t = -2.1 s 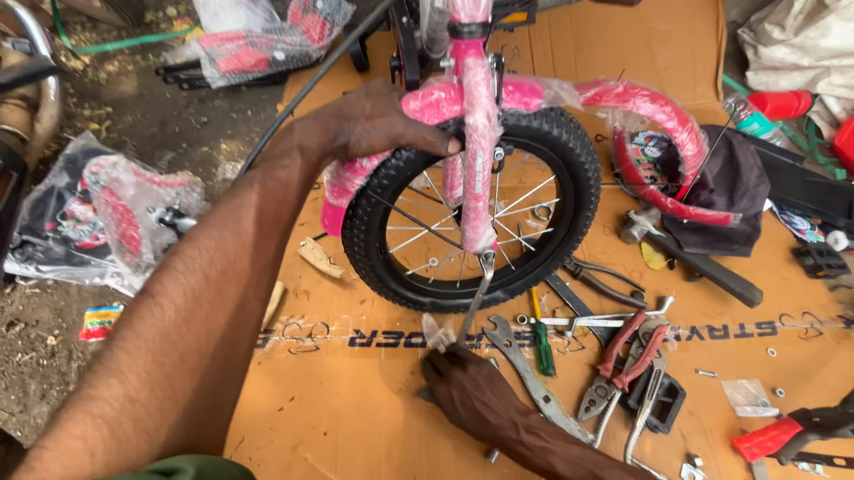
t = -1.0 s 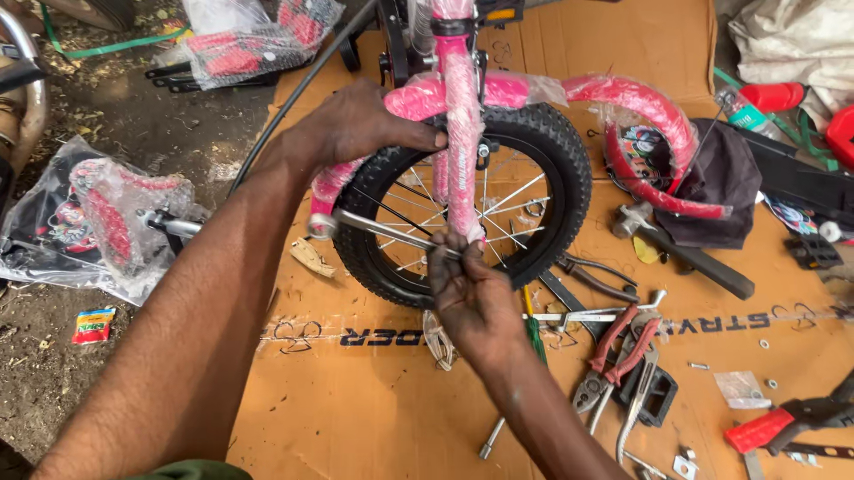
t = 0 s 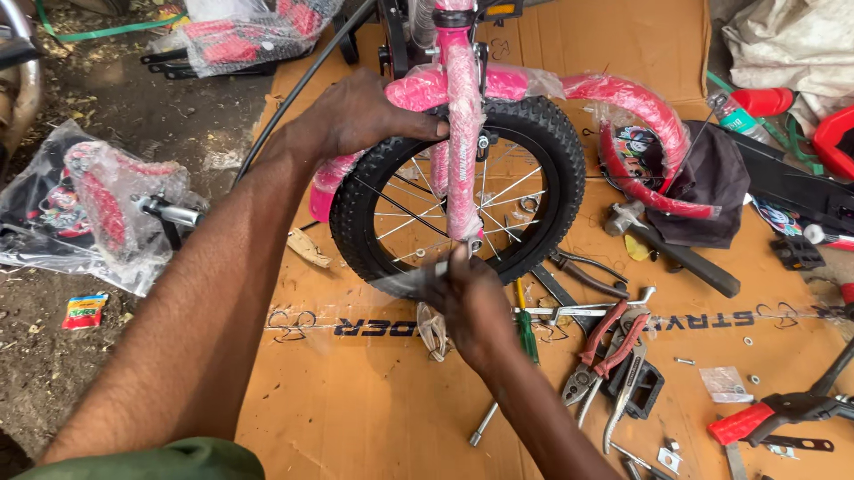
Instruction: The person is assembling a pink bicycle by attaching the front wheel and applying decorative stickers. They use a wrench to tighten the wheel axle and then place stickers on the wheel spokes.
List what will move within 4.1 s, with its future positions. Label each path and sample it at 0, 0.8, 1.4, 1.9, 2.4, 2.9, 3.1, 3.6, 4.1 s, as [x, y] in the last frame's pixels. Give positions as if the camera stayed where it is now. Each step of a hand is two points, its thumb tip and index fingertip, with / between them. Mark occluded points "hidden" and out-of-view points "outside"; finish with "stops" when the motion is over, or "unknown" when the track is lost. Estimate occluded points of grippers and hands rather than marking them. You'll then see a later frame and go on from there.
pink children's bicycle: [462, 131] [462, 129] [468, 131] [448, 131] [458, 120] [446, 126] [442, 122] [440, 122] [456, 122]
ring wrench with socket end: [411, 279] [434, 312] [470, 317] [566, 363] [652, 404] stops
long flat steel spanner: [532, 383] [532, 383] [532, 383] [532, 383] [544, 385] [494, 350] [482, 324] [468, 339] [519, 353]
left hand: [431, 137]/[388, 138] [439, 133]/[397, 136] [440, 138]/[398, 138] [431, 126]/[385, 82] [417, 155]/[345, 130] [404, 140]/[360, 109] [403, 144]/[358, 109] [412, 142]/[367, 106] [408, 159]/[360, 129]
right hand: [462, 249]/[445, 257] [469, 260]/[452, 277] [471, 274]/[464, 298] [568, 343]/[583, 334] [540, 423]/[547, 400] [491, 400]/[493, 364] [479, 367]/[475, 326] [488, 440]/[469, 354] [500, 381]/[516, 372]

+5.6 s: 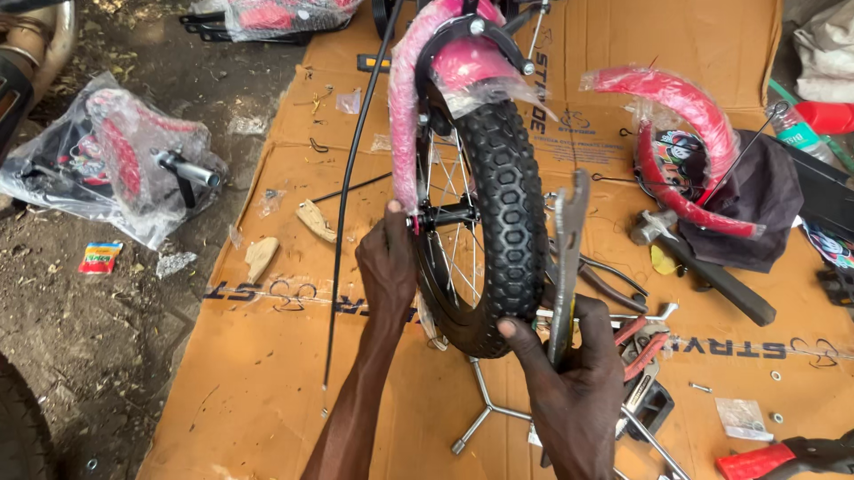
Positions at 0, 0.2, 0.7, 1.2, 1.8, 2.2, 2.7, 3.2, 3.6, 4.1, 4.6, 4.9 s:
pink children's bicycle: [460, 113] [461, 112] [469, 109] [491, 68] [558, 30] [550, 33] [530, 88] [507, 139] [507, 144] [491, 140] [498, 130] [505, 136]
long flat steel spanner: [563, 291] [563, 289] [479, 394] [447, 303] [462, 288] [461, 276] [485, 310] [536, 366] [613, 220] [623, 250] [640, 246] [625, 285]
left hand: [393, 209]/[403, 241] [399, 214]/[400, 229] [406, 153]/[388, 144] [433, 79]/[425, 87] [478, 33]/[490, 83] [478, 30]/[491, 80] [474, 95]/[478, 119] [457, 155]/[470, 170] [462, 167]/[460, 179] [452, 168]/[470, 171] [465, 156]/[461, 168] [471, 164]/[463, 173]
right hand: [506, 320]/[541, 303] [505, 325]/[539, 306] [460, 404]/[459, 365] [434, 320]/[442, 293] [454, 304]/[457, 278] [450, 281]/[446, 266] [479, 326]/[489, 292] [564, 432]/[552, 354] [598, 196]/[621, 157] [726, 212]/[762, 214] [705, 214]/[732, 198] [738, 294]/[712, 271]

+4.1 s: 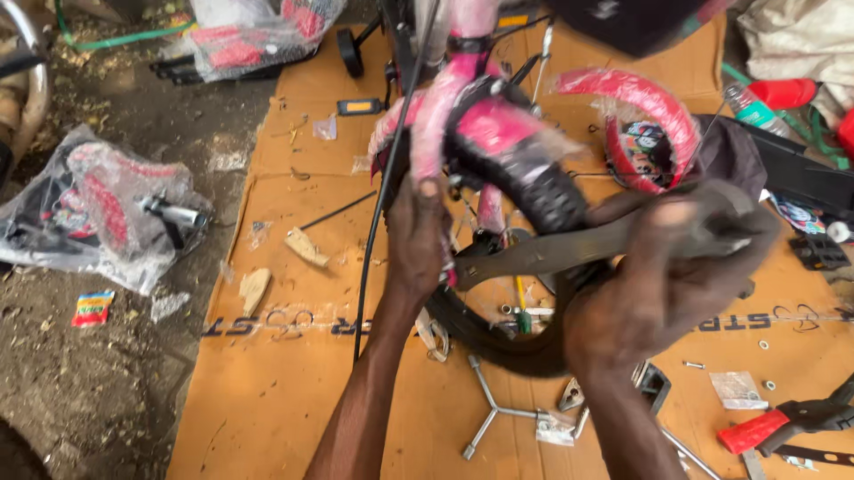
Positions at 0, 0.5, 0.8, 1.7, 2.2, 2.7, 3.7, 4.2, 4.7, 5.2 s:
pink children's bicycle: [464, 149] [471, 139] [477, 144] [475, 145] [472, 141] [464, 121] [451, 146] stops
ring wrench with socket end: [687, 453] [687, 453] [687, 453] [687, 453] [687, 453] [687, 453] [687, 453] [687, 453] [637, 394] [532, 310]
long flat steel spanner: [587, 244] [611, 233] [597, 273] [597, 322] [631, 361] [639, 394] stops
left hand: [429, 178]/[448, 180] [441, 166]/[439, 178] [448, 173]/[441, 182] [445, 168]/[432, 175] [444, 173]/[442, 176] [382, 65]/[366, 60] [485, 98]/[472, 104] unknown
right hand: [678, 201]/[712, 200] [659, 204]/[685, 186] [701, 275]/[678, 256] [622, 326]/[621, 312] [667, 370]/[660, 364] [659, 334]/[677, 317] [591, 250]/[599, 225] [661, 367]/[659, 357] [666, 399]/[654, 383] [504, 306]/[509, 305]

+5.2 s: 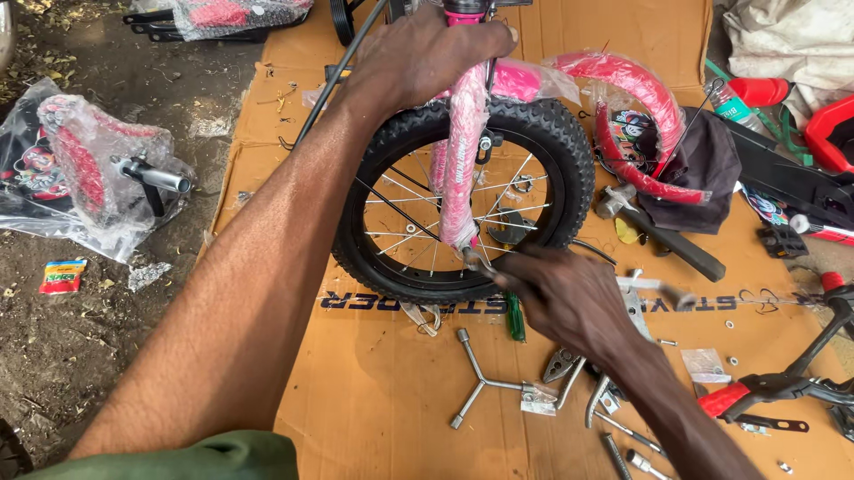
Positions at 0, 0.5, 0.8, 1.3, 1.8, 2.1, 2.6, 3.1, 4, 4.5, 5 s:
ring wrench with socket end: [580, 284] [493, 292] [592, 206] [591, 245] [593, 241] [485, 276] [544, 264] [585, 226] [473, 269] [557, 177] [576, 245]
right hand: [511, 283]/[514, 282] [480, 284]/[482, 293] [510, 272]/[497, 258] [502, 277]/[495, 268] [491, 272]/[499, 267] [474, 266]/[475, 274] [476, 265]/[476, 258] [492, 276]/[494, 264] [473, 254]/[472, 275] [503, 267]/[504, 262] [477, 264]/[494, 258]

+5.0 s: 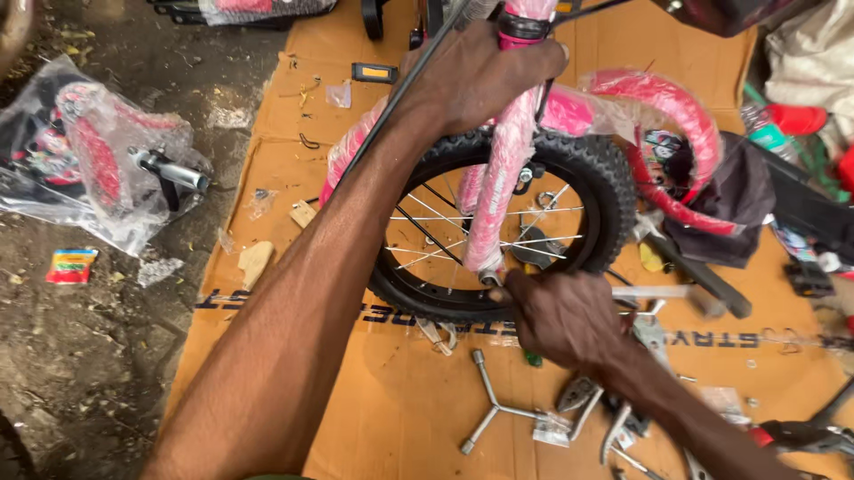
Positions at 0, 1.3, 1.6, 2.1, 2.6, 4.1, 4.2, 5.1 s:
pink children's bicycle: [510, 144] [521, 142] [522, 133] [525, 143] [515, 156] [525, 119] [533, 102] [535, 106]
ring wrench with socket end: [617, 291] [649, 227] [611, 206] [642, 228] [607, 298] [539, 365] stops
left hand: [553, 54]/[522, 60] [576, 45]/[488, 64] [575, 44]/[487, 68] [570, 58]/[485, 94] [571, 59]/[498, 43] [451, 113]/[467, 150] [449, 104]/[476, 130] [467, 108]/[457, 94]
right hand: [499, 291]/[516, 284] [534, 295]/[542, 289] [525, 269]/[545, 273] [553, 267]/[577, 248] [535, 318]/[566, 311] [514, 359]/[523, 343] [523, 376]/[526, 362] [574, 299]/[617, 255]

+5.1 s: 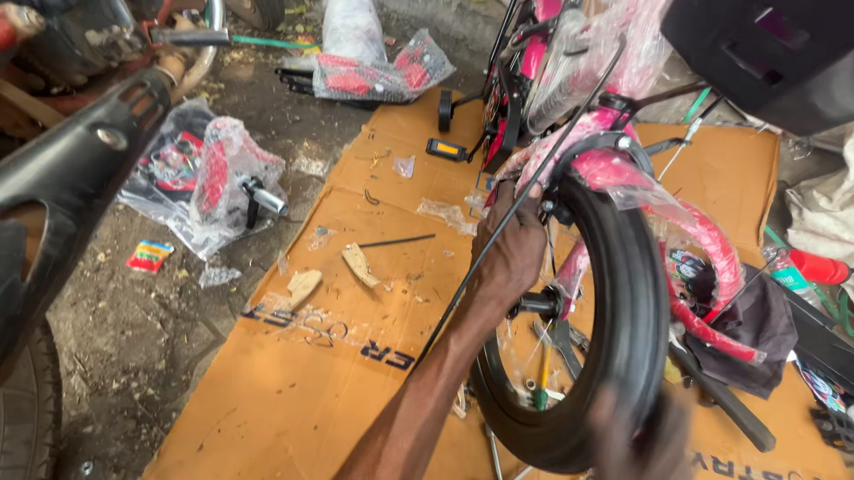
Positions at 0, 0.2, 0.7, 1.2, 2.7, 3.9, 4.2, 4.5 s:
pink children's bicycle: [587, 187] [587, 182] [588, 185] [545, 216] [541, 202] [523, 199] [539, 195] [543, 192]
pink plastic-wrapped curved mudguards: [705, 253] [705, 253] [705, 253] [705, 253] [724, 254] [824, 408] stops
dark purple cloth: [750, 331] [750, 331] [750, 331] [750, 331] [773, 331] [804, 391] stops
cartoon-printed sticker sheet: [689, 271] [689, 271] [689, 271] [689, 271] [689, 271] [706, 296] [709, 298] [721, 263]
left hand: [533, 181]/[523, 172] [536, 182]/[524, 187] [535, 184]/[525, 199] [483, 201]/[497, 216] [510, 294]/[491, 243] [510, 273]/[478, 235] [512, 269]/[478, 235] [518, 250]/[481, 223]
right hand: [607, 345]/[647, 320] [574, 386]/[597, 357] [536, 381]/[567, 340] [462, 439]/[503, 375] [712, 293]/[761, 291] [666, 306]/[699, 313] [677, 306]/[684, 311] [753, 301]/[750, 296]

